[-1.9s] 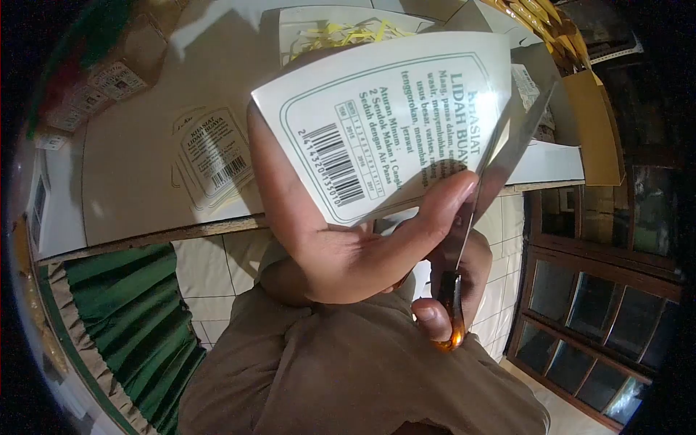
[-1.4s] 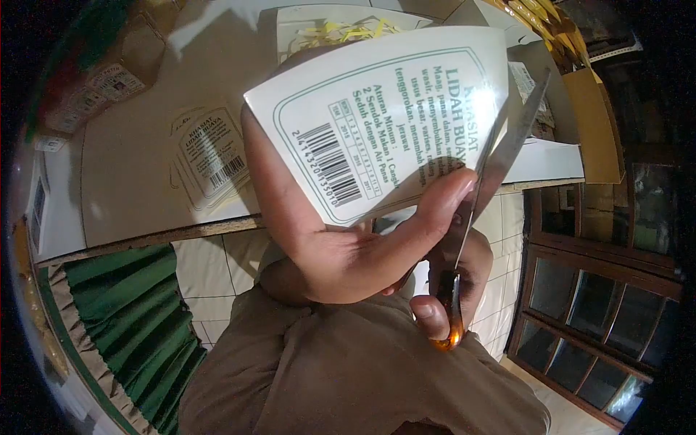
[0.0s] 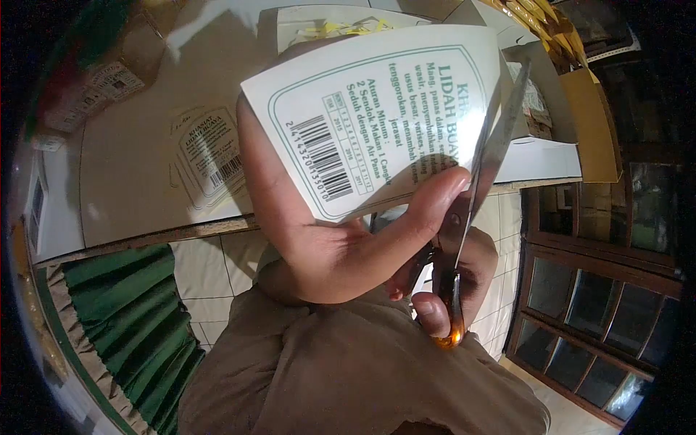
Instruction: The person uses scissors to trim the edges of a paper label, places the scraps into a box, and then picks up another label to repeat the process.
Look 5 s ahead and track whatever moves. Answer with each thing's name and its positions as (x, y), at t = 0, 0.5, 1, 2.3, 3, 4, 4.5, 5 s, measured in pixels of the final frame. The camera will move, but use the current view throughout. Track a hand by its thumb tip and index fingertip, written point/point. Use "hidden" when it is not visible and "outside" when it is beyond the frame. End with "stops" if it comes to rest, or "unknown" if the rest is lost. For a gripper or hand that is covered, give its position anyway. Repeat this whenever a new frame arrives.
white paper label with green print and barcode: (375, 117) (387, 122) (400, 127) (387, 125) (386, 128) (375, 129) (397, 143) (406, 151)
scissors with amber handles: (457, 226) (460, 229) (468, 227) (462, 227) (465, 228) (461, 228) (470, 232) (476, 237)
left hand: (428, 178)/(310, 59) (434, 184)/(332, 50) (446, 194)/(353, 43) (427, 176)/(362, 59) (426, 211)/(339, 47) (408, 219)/(324, 36) (413, 228)/(364, 43) (424, 244)/(380, 54)
right hand: (396, 304)/(403, 246) (397, 312)/(403, 243) (408, 316)/(409, 237) (410, 309)/(414, 244) (411, 323)/(414, 249) (411, 315)/(413, 248) (413, 331)/(410, 244) (423, 340)/(420, 250)

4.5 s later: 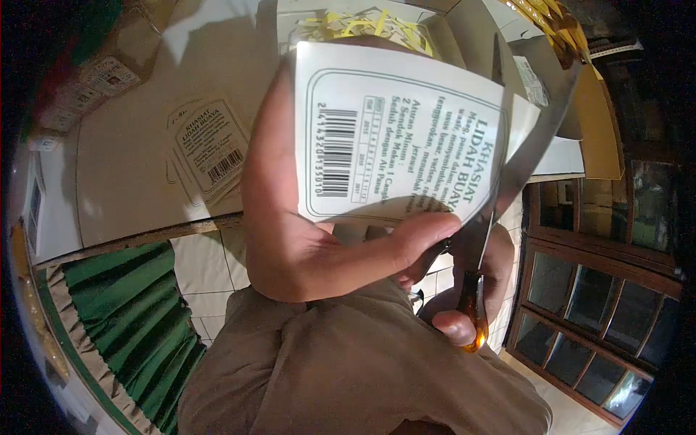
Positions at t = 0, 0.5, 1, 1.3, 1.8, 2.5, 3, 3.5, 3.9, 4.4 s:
white paper label with green print and barcode: (405, 138) (415, 147) (404, 146) (389, 139) (398, 151) (385, 146) (385, 152) (383, 152) (376, 152) (370, 153)
left hand: (420, 228)/(369, 31) (431, 244)/(387, 44) (408, 240)/(393, 47) (395, 240)/(373, 46) (398, 254)/(402, 63) (387, 255)/(399, 70) (395, 258)/(388, 74) (392, 263)/(398, 83) (386, 267)/(403, 91) (374, 275)/(405, 95)
right hand: (417, 331)/(415, 241) (428, 342)/(425, 248) (426, 337)/(427, 252) (422, 331)/(425, 251) (420, 332)/(423, 245) (420, 328)/(427, 246) (417, 332)/(422, 246) (419, 329)/(427, 252) (418, 323)/(431, 261) (417, 319)/(431, 261)

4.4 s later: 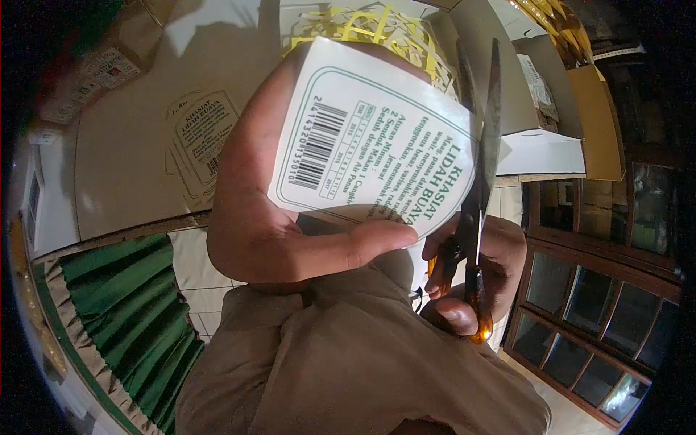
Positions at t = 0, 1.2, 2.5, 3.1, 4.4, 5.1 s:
white paper label with green print and barcode: (376, 141) (363, 65) (390, 88) (393, 91) stops
scissors with amber handles: (471, 224) (425, 218) (443, 222) stops
left hand: (378, 269)/(413, 83) (406, 129)/(387, 33) (410, 159)/(397, 51) (415, 166)/(414, 47) (404, 168)/(394, 56) (424, 168)/(416, 44)
right hand: (420, 315)/(434, 256) (378, 301)/(386, 238) (393, 319)/(397, 236) (402, 319)/(400, 246) (398, 313)/(406, 249) (393, 300)/(406, 248)

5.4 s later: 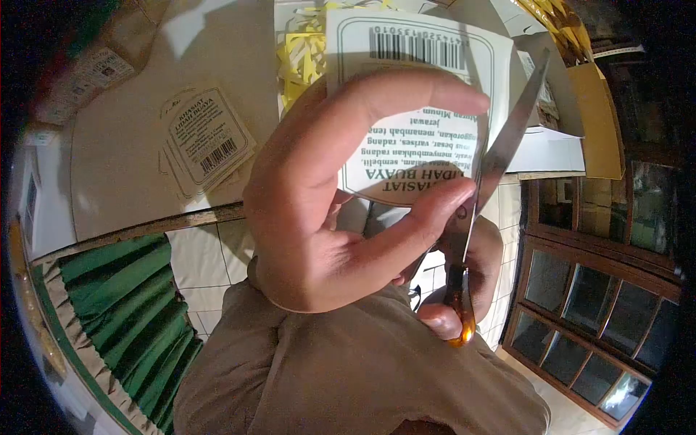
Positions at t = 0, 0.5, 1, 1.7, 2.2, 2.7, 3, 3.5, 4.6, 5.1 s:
white paper label with green print and barcode: (415, 107) (408, 103) (409, 103) (405, 100) (427, 120) (425, 118) (423, 118) (433, 133) stops
scissors with amber handles: (461, 224) (459, 224) (458, 223) (454, 221) (477, 224) (478, 223) (478, 222) (487, 226) (486, 221) (490, 217)
left hand: (424, 184)/(447, 74) (423, 191)/(438, 77) (423, 195)/(439, 82) (424, 184)/(440, 69) (430, 215)/(450, 116) (430, 209)/(455, 106) (429, 212)/(454, 109) (431, 217)/(462, 120) (433, 221)/(470, 132) (435, 226)/(469, 139)
right hand: (404, 327)/(399, 223) (402, 325)/(398, 229) (403, 318)/(400, 235) (397, 305)/(404, 246) (418, 332)/(409, 233) (417, 319)/(410, 230) (419, 325)/(407, 231) (423, 337)/(424, 241) (420, 328)/(425, 237) (433, 330)/(429, 224)

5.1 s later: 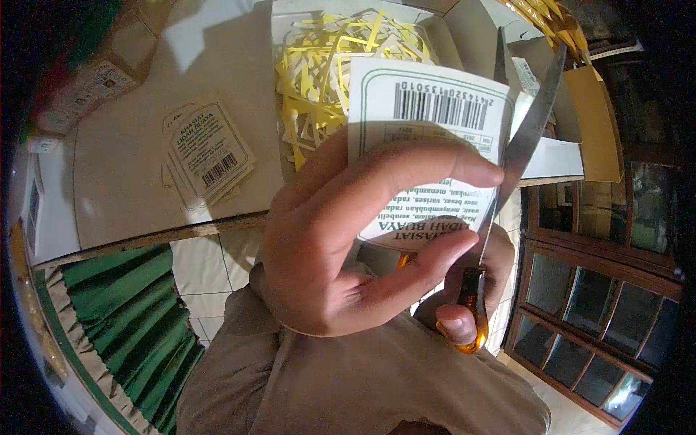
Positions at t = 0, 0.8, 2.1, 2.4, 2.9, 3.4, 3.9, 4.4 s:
white paper label with green print and barcode: (427, 152) (429, 152) (433, 167) (439, 178) (439, 178) (427, 181) (413, 176) (391, 181)
scissors with amber handles: (484, 231) (486, 229) (492, 231) (497, 235) (498, 233) (487, 230) (478, 224) (467, 226)
left hand: (431, 240)/(462, 158) (430, 239)/(473, 160) (426, 251)/(465, 186) (427, 258)/(472, 207) (423, 254)/(480, 206) (421, 260)/(466, 171) (400, 254)/(447, 166) (379, 258)/(432, 183)
right hand: (429, 338)/(425, 237) (417, 327)/(427, 233) (434, 346)/(433, 217) (429, 341)/(427, 218) (447, 345)/(438, 219) (426, 337)/(432, 208) (421, 322)/(423, 209) (412, 328)/(423, 215)

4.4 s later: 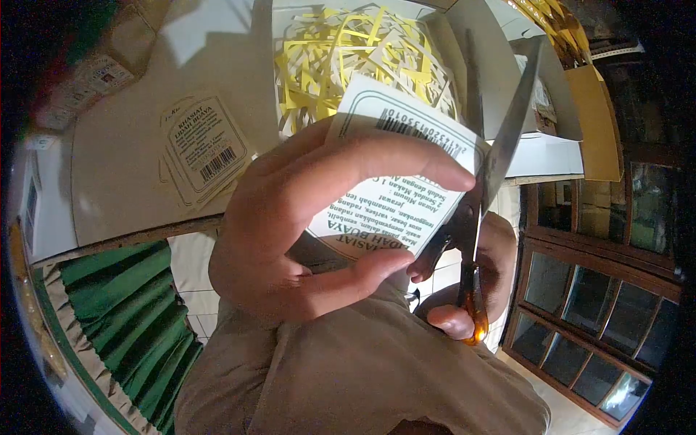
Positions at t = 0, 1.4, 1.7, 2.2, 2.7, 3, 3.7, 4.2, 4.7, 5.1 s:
white paper label with green print and barcode: (391, 174) (373, 199) (375, 204) (373, 211) (372, 219) (398, 197) (378, 117) (361, 119) (365, 127) (369, 130)
scissors with amber handles: (469, 222) (460, 235) (460, 238) (457, 244) (454, 251) (466, 240) (446, 208) (448, 212) (451, 217) (453, 223)
left hand: (378, 254)/(434, 176) (363, 267)/(407, 215) (365, 269)/(410, 221) (357, 276)/(408, 229) (359, 286)/(406, 241) (372, 275)/(395, 114) (441, 158)/(390, 35) (431, 151)/(352, 4) (429, 172)/(366, 15) (439, 182)/(373, 17)
right hand: (412, 326)/(424, 210) (432, 332)/(425, 247) (436, 335)/(431, 253) (440, 340)/(433, 261) (447, 336)/(441, 271) (454, 328)/(435, 261) (400, 310)/(396, 236) (425, 315)/(403, 218) (421, 327)/(405, 249) (419, 325)/(409, 250)

